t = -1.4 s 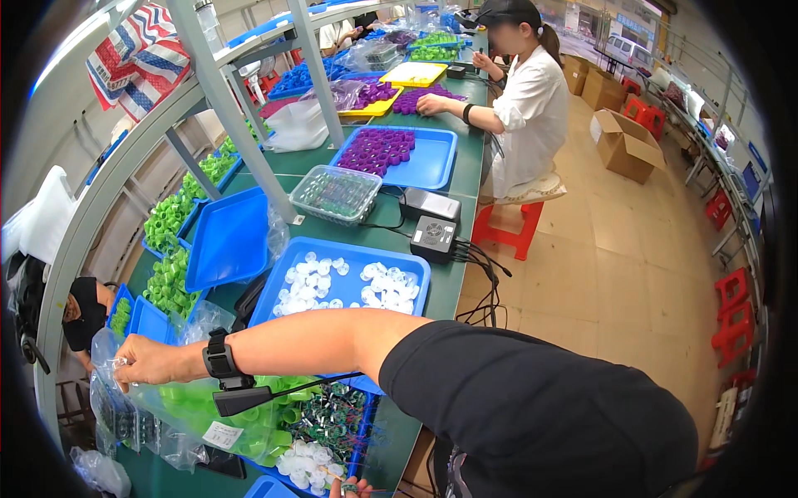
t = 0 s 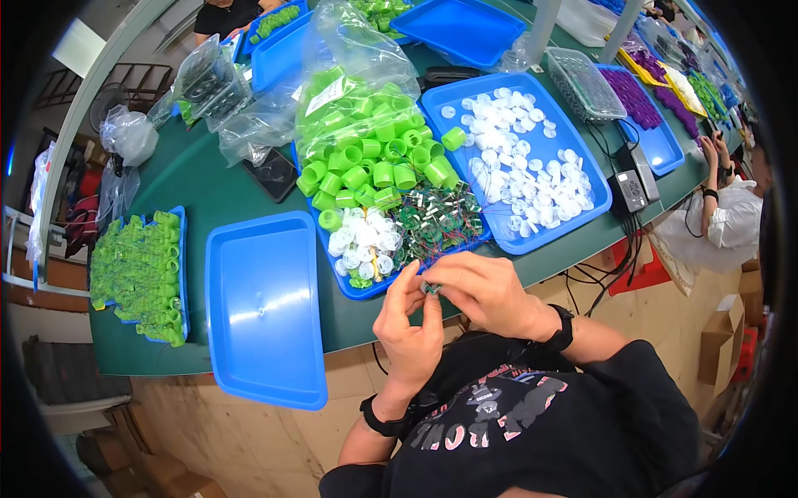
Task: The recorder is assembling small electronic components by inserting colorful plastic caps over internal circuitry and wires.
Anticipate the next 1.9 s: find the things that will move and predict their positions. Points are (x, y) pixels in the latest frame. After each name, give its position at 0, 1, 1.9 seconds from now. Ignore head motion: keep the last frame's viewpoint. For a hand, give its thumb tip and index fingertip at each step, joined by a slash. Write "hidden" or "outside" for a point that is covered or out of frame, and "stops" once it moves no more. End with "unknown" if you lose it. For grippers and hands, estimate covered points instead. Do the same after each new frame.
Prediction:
small wired circuit board with white cover: (430, 288) (467, 262) (453, 292)
green plastic cap: (330, 220) (385, 272) (423, 307)
left hand: (430, 292)/(417, 265) (378, 272)/(366, 252) (432, 317)/(408, 289)
right hand: (443, 290)/(433, 271) (476, 250)/(459, 246) (456, 283)/(447, 280)

